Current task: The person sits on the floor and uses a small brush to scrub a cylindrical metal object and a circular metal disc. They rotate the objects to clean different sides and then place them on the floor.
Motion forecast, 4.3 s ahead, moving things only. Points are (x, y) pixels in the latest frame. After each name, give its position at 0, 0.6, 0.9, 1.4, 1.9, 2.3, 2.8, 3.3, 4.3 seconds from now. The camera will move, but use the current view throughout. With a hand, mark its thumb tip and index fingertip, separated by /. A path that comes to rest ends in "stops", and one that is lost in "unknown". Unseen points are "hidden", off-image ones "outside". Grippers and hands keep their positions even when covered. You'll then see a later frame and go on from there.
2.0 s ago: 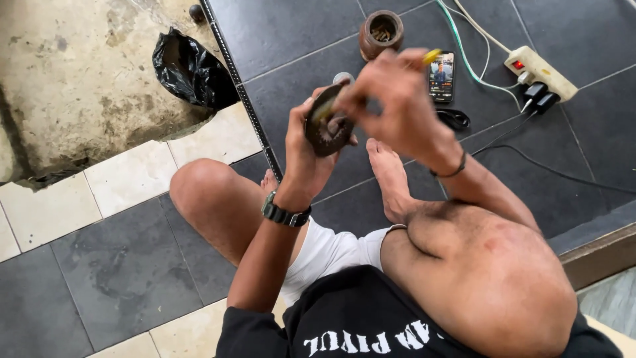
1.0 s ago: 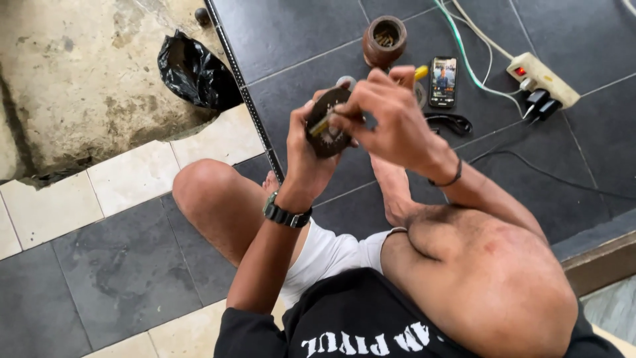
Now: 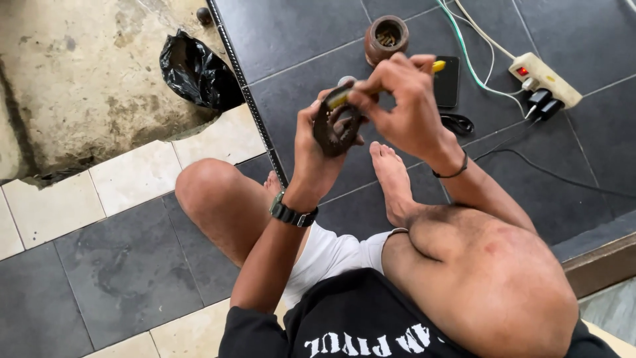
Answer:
small yellow-handled brush: (386, 84) (447, 111) (448, 85) (370, 96) (372, 99) (392, 75) (393, 84) (380, 90) (379, 105)
left hand: (320, 106)/(345, 85) (297, 99)/(337, 70) (305, 97)/(338, 67) (317, 103)/(345, 80) (317, 106)/(344, 80) (317, 107)/(343, 85) (317, 109)/(343, 84) (317, 108)/(343, 84) (324, 110)/(349, 93)
right hand: (359, 92)/(368, 91) (431, 96)/(445, 87) (430, 71)/(439, 69) (338, 107)/(352, 103) (341, 112)/(355, 108) (346, 93)/(362, 91) (348, 96)/(363, 98) (340, 109)/(359, 107) (351, 113)/(356, 117)

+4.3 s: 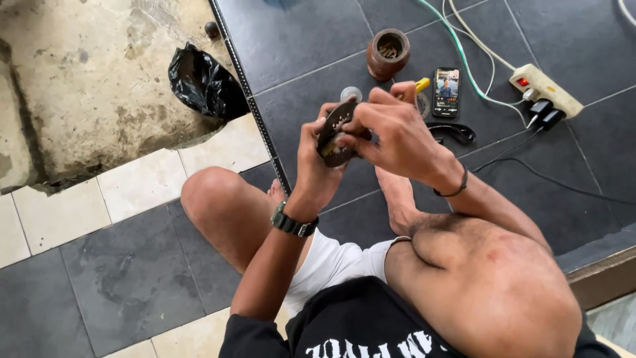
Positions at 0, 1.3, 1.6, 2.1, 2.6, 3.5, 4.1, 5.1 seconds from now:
dark toothed metal disc: (337, 132) (347, 138) (347, 141) (347, 140) (349, 139) (348, 139) (351, 138) (363, 144)
small yellow-handled brush: (376, 116) (396, 110) (386, 119) (391, 117) (405, 105) (403, 103) (412, 91) (423, 109)
left hand: (323, 122)/(347, 106) (329, 120)/(359, 103) (331, 120)/(361, 102) (331, 119)/(361, 105) (330, 119)/(361, 105) (334, 124)/(362, 106) (331, 119)/(362, 107) (344, 120)/(369, 112)
right hand: (349, 125)/(354, 128) (353, 123)/(373, 122) (351, 130)/(366, 128) (352, 123)/(372, 125) (355, 117)/(373, 116) (355, 126)/(373, 126) (358, 114)/(377, 115) (367, 130)/(390, 125)

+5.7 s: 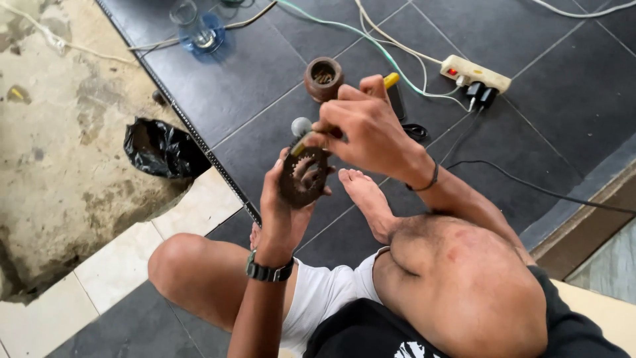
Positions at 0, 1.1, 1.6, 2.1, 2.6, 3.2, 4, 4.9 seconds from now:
small yellow-handled brush: (345, 114) (330, 126) (332, 115) (332, 114) (333, 119) (328, 116) (324, 123) (323, 126)
right hand: (302, 148)/(323, 143) (290, 149)/(305, 143) (295, 148)/(309, 142) (293, 144)/(309, 135) (293, 145)/(308, 144) (289, 146)/(306, 139) (288, 155)/(304, 148) (295, 136)/(304, 133)

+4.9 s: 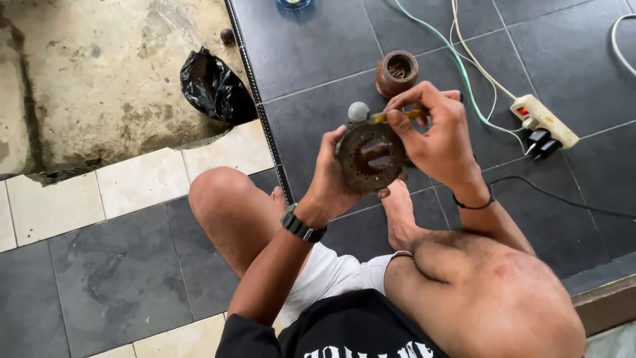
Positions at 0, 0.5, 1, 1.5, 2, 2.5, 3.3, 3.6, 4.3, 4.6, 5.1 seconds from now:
dark toothed metal disc: (371, 156) (360, 148) (359, 148) (332, 135) (332, 141) (292, 156) (327, 167) (337, 156) stops
small yellow-handled brush: (414, 112) (407, 116) (422, 102) (473, 98) (448, 110) (431, 119) (379, 136) (415, 123) (419, 129) (417, 133) (426, 118)
left hand: (338, 124)/(379, 130) (333, 121)/(371, 120) (332, 124)/(367, 120) (299, 120)/(327, 92) (295, 135)/(325, 102) (258, 154)/(284, 126) (333, 179)/(317, 152) (324, 182)/(312, 154) (342, 177)/(329, 149) (356, 169)/(343, 139) (369, 133)/(344, 106)
right hand: (383, 113)/(391, 113) (365, 122)/(381, 120) (380, 105)/(397, 109) (473, 80)/(464, 87) (451, 93)/(430, 98) (434, 96)/(430, 135) (358, 136)/(366, 119) (400, 130)/(415, 115) (404, 145)/(423, 117) (401, 145)/(424, 118) (419, 121)/(419, 115)

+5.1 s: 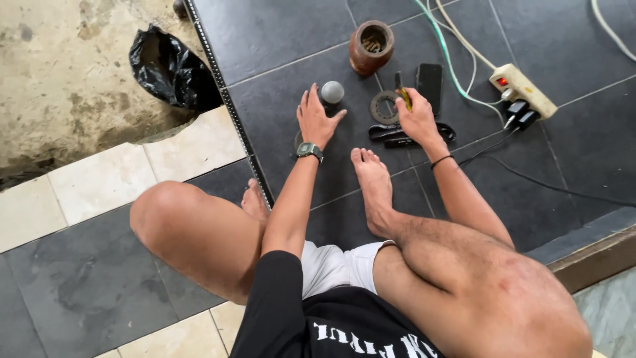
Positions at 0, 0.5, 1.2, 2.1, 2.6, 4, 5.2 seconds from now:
small yellow-handled brush: (404, 95) (423, 80) (382, 111) (363, 146) (368, 130) (369, 144) (343, 161)
grey metal cylinder: (332, 95) (338, 89) (308, 167) (305, 175) (304, 178) (296, 185) (299, 189)
left hand: (346, 113)/(316, 85) (342, 85)/(336, 79) (338, 185)/(314, 143) (334, 179)/(307, 147) (331, 175)/(302, 147) (332, 185)/(294, 154) (337, 192)/(310, 160)
right hand: (398, 100)/(397, 92) (421, 88)/(406, 72) (388, 126)/(379, 114) (314, 183)/(349, 154) (312, 175)/(347, 151) (329, 193)/(351, 171) (303, 180)/(326, 174)

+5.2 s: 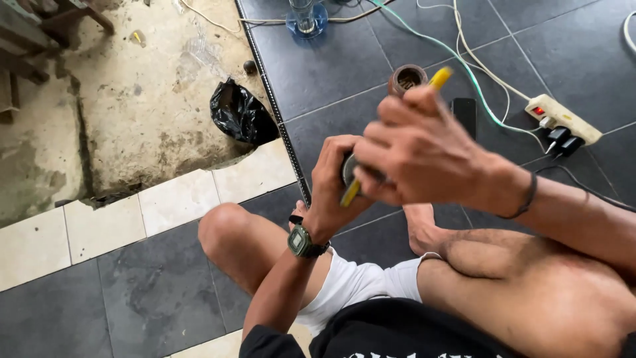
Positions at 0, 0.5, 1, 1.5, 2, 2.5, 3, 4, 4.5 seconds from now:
small yellow-handled brush: (395, 138) (416, 117) (407, 135) (431, 100) (414, 128) (424, 116) (429, 101) (438, 100) (417, 136)
right hand: (361, 153)/(379, 150) (368, 159)/(394, 142) (368, 178)/(395, 154) (384, 151)/(404, 134) (373, 174)/(399, 156) (381, 157)/(402, 144) (376, 151)/(402, 135) (384, 152)/(408, 136) (378, 179)/(404, 158)

